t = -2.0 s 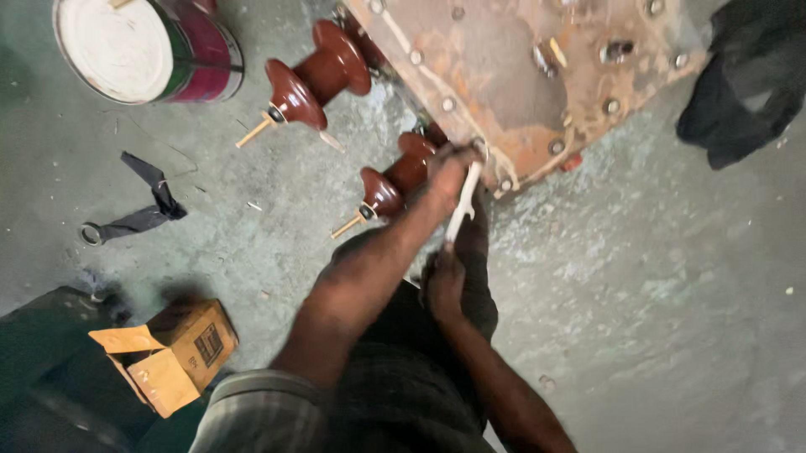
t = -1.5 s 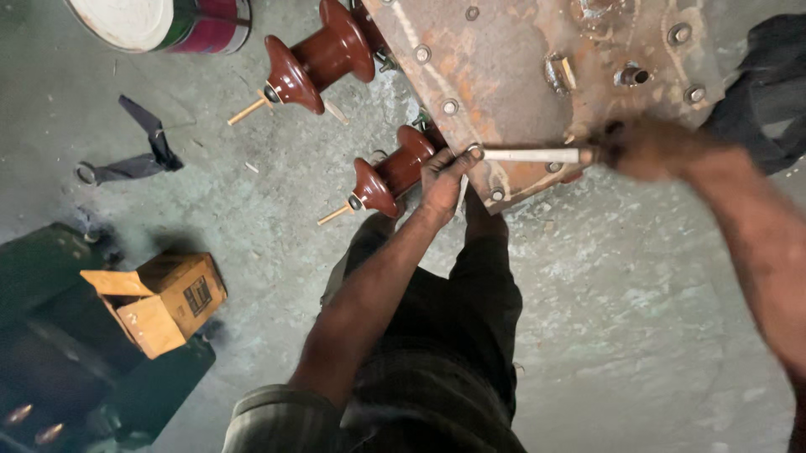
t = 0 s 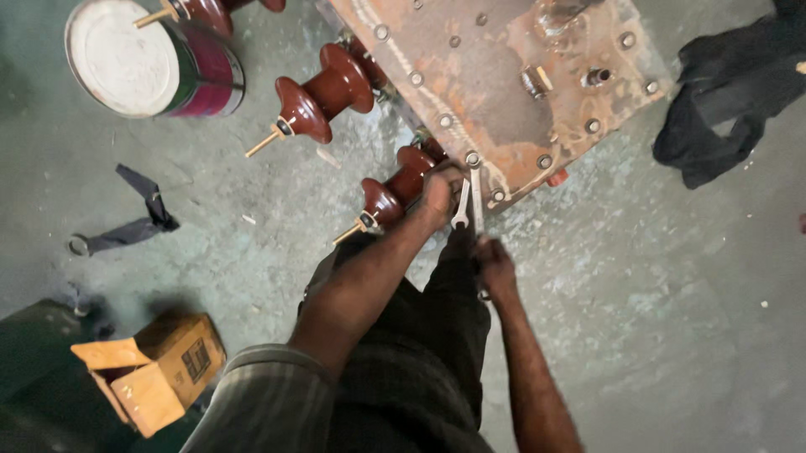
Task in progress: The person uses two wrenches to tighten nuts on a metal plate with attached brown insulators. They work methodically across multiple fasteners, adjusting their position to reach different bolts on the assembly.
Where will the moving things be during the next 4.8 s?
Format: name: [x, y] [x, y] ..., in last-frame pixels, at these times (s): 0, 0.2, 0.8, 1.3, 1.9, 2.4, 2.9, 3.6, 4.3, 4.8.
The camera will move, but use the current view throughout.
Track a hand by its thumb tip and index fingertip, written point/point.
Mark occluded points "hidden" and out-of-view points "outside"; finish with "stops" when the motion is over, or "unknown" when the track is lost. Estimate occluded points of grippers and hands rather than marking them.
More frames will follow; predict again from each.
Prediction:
long ring spanner: [479, 224] [503, 226] [503, 246] [526, 159] [533, 189] [522, 190] [532, 209] [510, 202] [517, 154] [502, 153]
small open-end wrench: [463, 204] [465, 222] [392, 165] [396, 168] [416, 167] [432, 167] [418, 162] [399, 156] [416, 156] [403, 152]
left hand: [467, 171]/[472, 164] [476, 193]/[485, 185] [409, 161]/[423, 142] [422, 151]/[434, 155] [458, 160]/[457, 157] [457, 156]/[456, 150] [455, 163]/[455, 166] [414, 137]/[423, 128] [425, 99]/[431, 102] [430, 109]/[424, 120]
right hand: [484, 239]/[478, 242] [509, 237]/[495, 249] [514, 255]/[511, 263] [522, 155]/[535, 154] [531, 190]/[544, 186] [530, 171]/[545, 183] [511, 213]/[538, 217] [516, 205]/[516, 216] [507, 156]/[550, 176] [500, 159]/[517, 165]

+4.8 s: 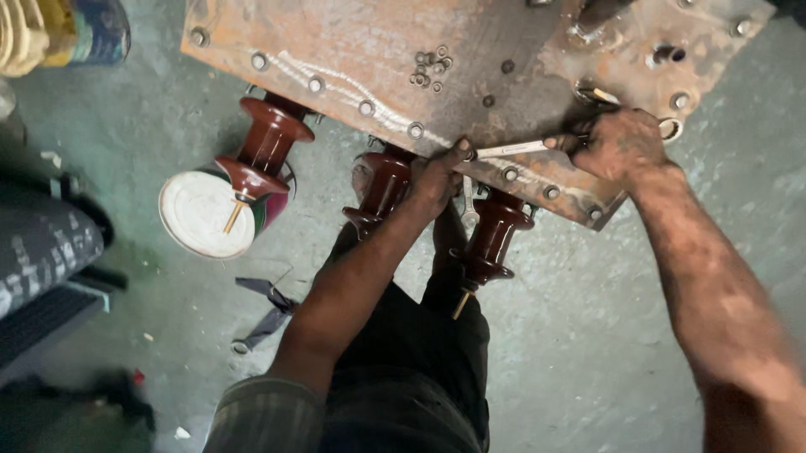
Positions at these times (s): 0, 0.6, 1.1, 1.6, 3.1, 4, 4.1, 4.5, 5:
long ring spanner: [560, 142] [488, 239] [577, 153] [562, 171] [546, 179] [496, 238] [531, 223] [551, 162] [553, 177]
small open-end wrench: [460, 195] [479, 201] [474, 203] [473, 201] [462, 203] [469, 199] [467, 199] [458, 204] [466, 194]
left hand: [468, 144]/[466, 154] [471, 135]/[477, 135] [464, 137]/[472, 147] [473, 149]/[472, 146] [454, 148]/[454, 148] [469, 141]/[470, 146] [462, 146]/[463, 148] [451, 158]/[450, 158] [465, 140]/[466, 140]
right hand: [562, 153]/[581, 145] [488, 262]/[470, 256] [565, 155]/[594, 158] [557, 182]/[566, 172] [551, 190]/[553, 180] [501, 268]/[509, 250] [547, 263]/[564, 248] [593, 178]/[570, 162] [569, 207]/[593, 202]

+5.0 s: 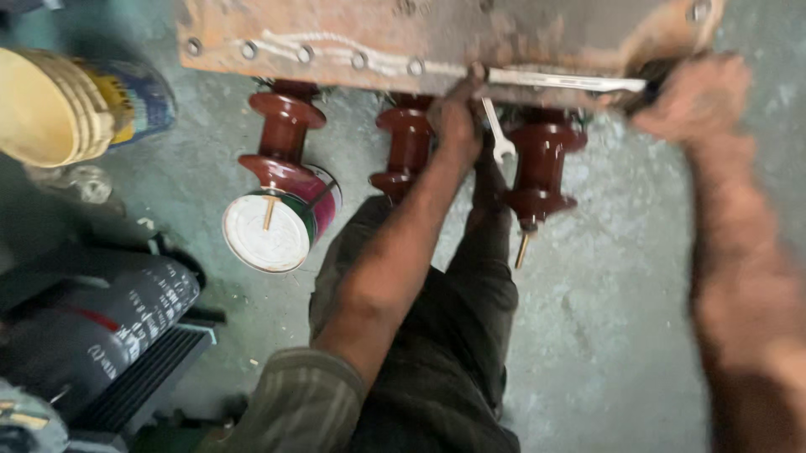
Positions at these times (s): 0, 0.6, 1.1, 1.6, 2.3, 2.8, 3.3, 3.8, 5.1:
long ring spanner: [598, 83] [546, 160] [603, 63] [584, 101] [518, 165] [553, 162] [590, 109] [572, 115] [570, 132]
small open-end wrench: [496, 130] [499, 139] [490, 149] [488, 137] [507, 143] [496, 135] [493, 143] [492, 128] [405, 129]
left hand: [478, 68]/[480, 70] [473, 80]/[482, 79] [471, 104]/[465, 104] [469, 81]/[468, 79] [485, 50]/[485, 57] [471, 85]/[479, 86] [474, 98]/[473, 96] [474, 68]/[472, 70] [416, 95]/[425, 81]
right hand: [628, 110]/[659, 96] [574, 187]/[579, 180] [633, 69]/[649, 35] [613, 111]/[624, 93] [529, 192]/[546, 198] [593, 197]/[596, 177] [621, 106]/[627, 94] [589, 134]/[610, 128] [571, 147]/[587, 163]

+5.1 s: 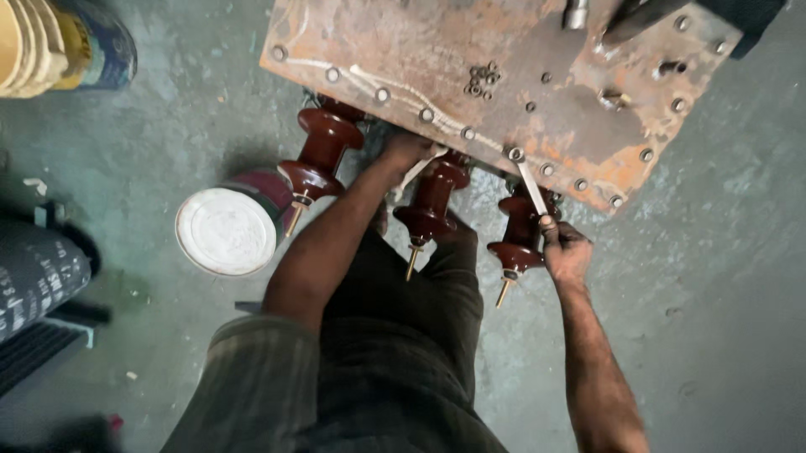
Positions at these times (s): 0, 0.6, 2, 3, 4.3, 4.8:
long ring spanner: [542, 210] [491, 235] [562, 174] [580, 182] [461, 217] [537, 224]
small open-end wrench: [416, 171] [402, 180] [422, 185] [422, 184] [434, 181] [427, 183]
left hand: [435, 148]/[442, 138] [421, 172]/[431, 168] [443, 180]/[466, 184] [451, 174]/[470, 182] [464, 160]/[480, 165] [455, 161]/[473, 178]
right hand: [542, 222]/[548, 235] [500, 244]/[496, 258] [565, 185]/[572, 178] [562, 180]/[574, 184] [467, 223]/[452, 227] [532, 224]/[540, 234]

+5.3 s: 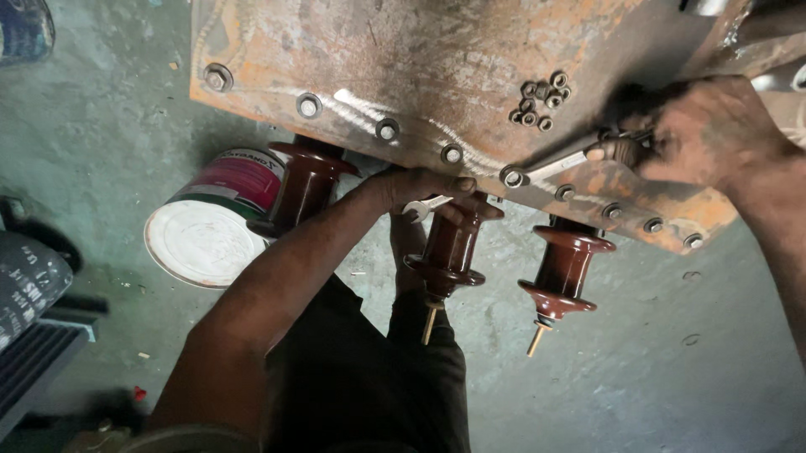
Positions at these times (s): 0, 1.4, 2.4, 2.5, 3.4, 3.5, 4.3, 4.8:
long ring spanner: [617, 145] [628, 189] [569, 219] [529, 226] [643, 192] [645, 177] [617, 204] [557, 234]
small open-end wrench: [428, 205] [427, 206] [449, 169] [453, 165] [433, 204] [429, 207] [449, 183] [473, 169]
left hand: [471, 181]/[497, 189] [470, 181]/[494, 188] [478, 130]/[504, 138] [483, 123]/[513, 140] [465, 178]/[493, 192] [468, 179]/[497, 198] [486, 151]/[512, 153] [508, 136]/[538, 131]
right hand: [641, 164]/[641, 134] [614, 199]/[635, 193] [566, 224]/[588, 223] [525, 241]/[541, 244] [643, 192]/[664, 189] [639, 174]/[663, 167] [590, 192]/[607, 187] [558, 255]/[557, 252]

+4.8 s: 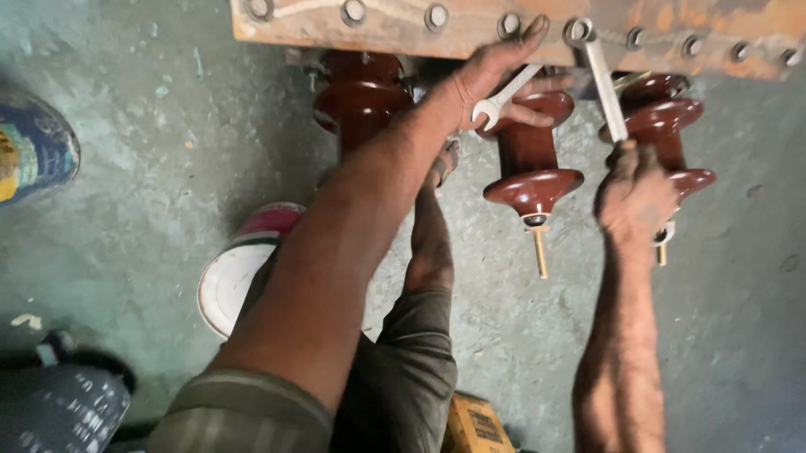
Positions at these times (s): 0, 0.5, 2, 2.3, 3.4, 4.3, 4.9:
long ring spanner: [617, 130] [570, 173] [619, 34] [607, 132] [652, 61] [477, 183] [633, 61]
small open-end wrench: [506, 94] [504, 118] [442, 161] [459, 152] [466, 157] [473, 170] [462, 165]
left hand: [535, 28]/[555, 34] [537, 67]/[559, 89] [467, 126]/[476, 120] [460, 100]/[479, 106] [467, 112]/[477, 115] [470, 121]/[488, 123] [477, 118]/[486, 126]
right hand: [630, 146]/[624, 152] [557, 192]/[574, 178] [619, 49]/[654, 32] [632, 122]/[619, 118] [640, 65]/[649, 54] [469, 211]/[444, 234] [630, 69]/[647, 48]

